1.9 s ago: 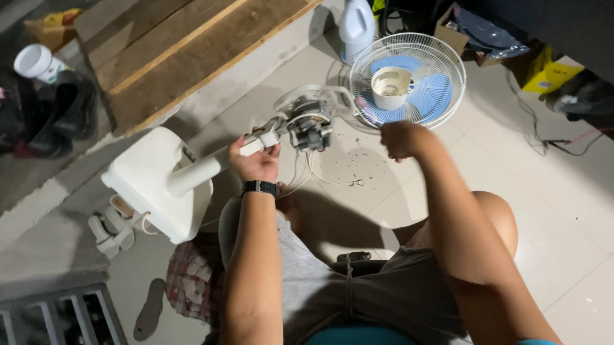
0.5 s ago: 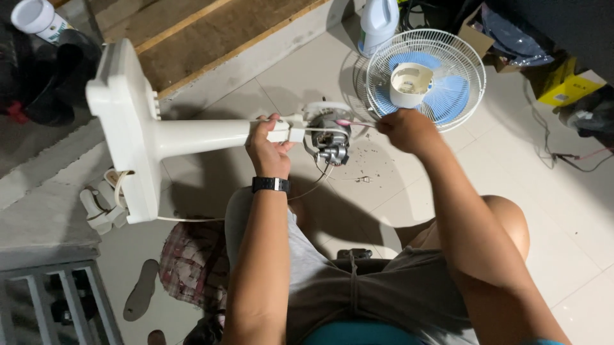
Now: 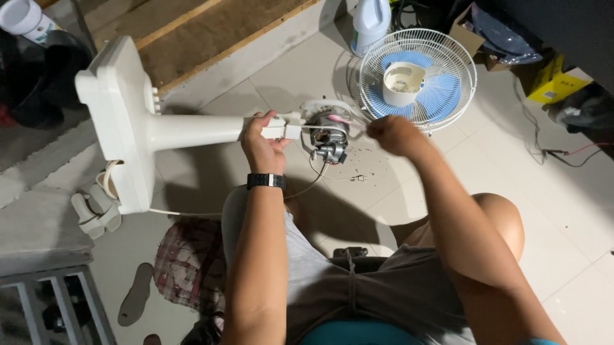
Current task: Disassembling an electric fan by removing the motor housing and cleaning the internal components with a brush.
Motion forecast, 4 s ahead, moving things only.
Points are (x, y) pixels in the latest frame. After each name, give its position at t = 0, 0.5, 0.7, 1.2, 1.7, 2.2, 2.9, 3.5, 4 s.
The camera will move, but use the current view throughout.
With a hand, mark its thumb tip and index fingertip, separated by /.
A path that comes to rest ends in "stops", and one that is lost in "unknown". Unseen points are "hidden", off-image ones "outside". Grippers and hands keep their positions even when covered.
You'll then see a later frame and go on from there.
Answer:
white fan stand with exposed motor: (206, 130) (211, 128) (214, 128) (225, 123) (229, 122) (244, 121) (216, 120) (244, 120) (221, 118)
pink toothbrush: (349, 122) (361, 123) (355, 115) (342, 128) (340, 120) (351, 126) (361, 114) (332, 130) (343, 122)
left hand: (267, 114)/(260, 112) (274, 115)/(263, 108) (277, 116)/(264, 107) (299, 124)/(285, 107) (300, 125)/(284, 107) (303, 129)/(288, 110) (287, 120)/(274, 104) (304, 129)/(289, 108) (293, 122)/(279, 105)
right hand: (371, 135)/(368, 132) (380, 133)/(379, 131) (373, 125)/(372, 122) (362, 129)/(360, 125) (359, 126)/(359, 125) (373, 129)/(375, 129) (379, 119)/(382, 116) (345, 138)/(346, 146) (357, 129)/(357, 132)

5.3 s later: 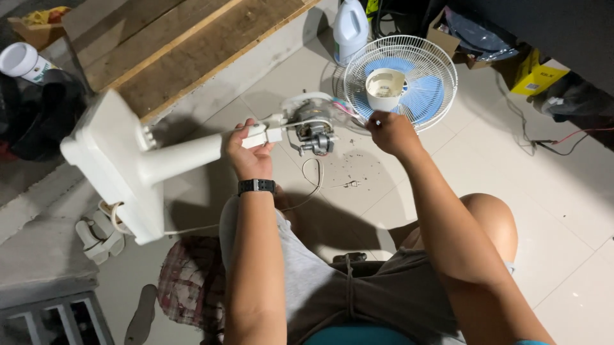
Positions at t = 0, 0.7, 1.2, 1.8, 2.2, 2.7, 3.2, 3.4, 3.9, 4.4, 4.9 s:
white fan stand with exposed motor: (197, 153) (194, 173) (193, 170) (191, 174) (193, 176) (195, 178) (202, 181) (202, 181) (206, 174) (222, 172) (222, 171)
pink toothbrush: (352, 114) (351, 102) (357, 111) (354, 106) (357, 120) (351, 103) (351, 109) (350, 107) (365, 81) (338, 125) (336, 125)
left hand: (245, 128)/(238, 126) (231, 130)/(229, 133) (232, 131)/(232, 130) (230, 132)/(234, 131) (232, 134)/(236, 135) (231, 135)/(236, 137) (230, 137)/(237, 138) (231, 137)/(238, 138) (236, 134)/(241, 136) (235, 132)/(245, 133) (244, 130)/(254, 133)
right hand: (370, 125)/(369, 123) (370, 115)/(370, 109) (375, 126)/(371, 128) (373, 123)/(365, 127) (376, 130)/(369, 134) (365, 121)/(360, 123) (364, 126)/(358, 131) (361, 124)/(358, 126) (371, 101)/(367, 109) (353, 136)/(356, 138) (361, 131)/(362, 134)

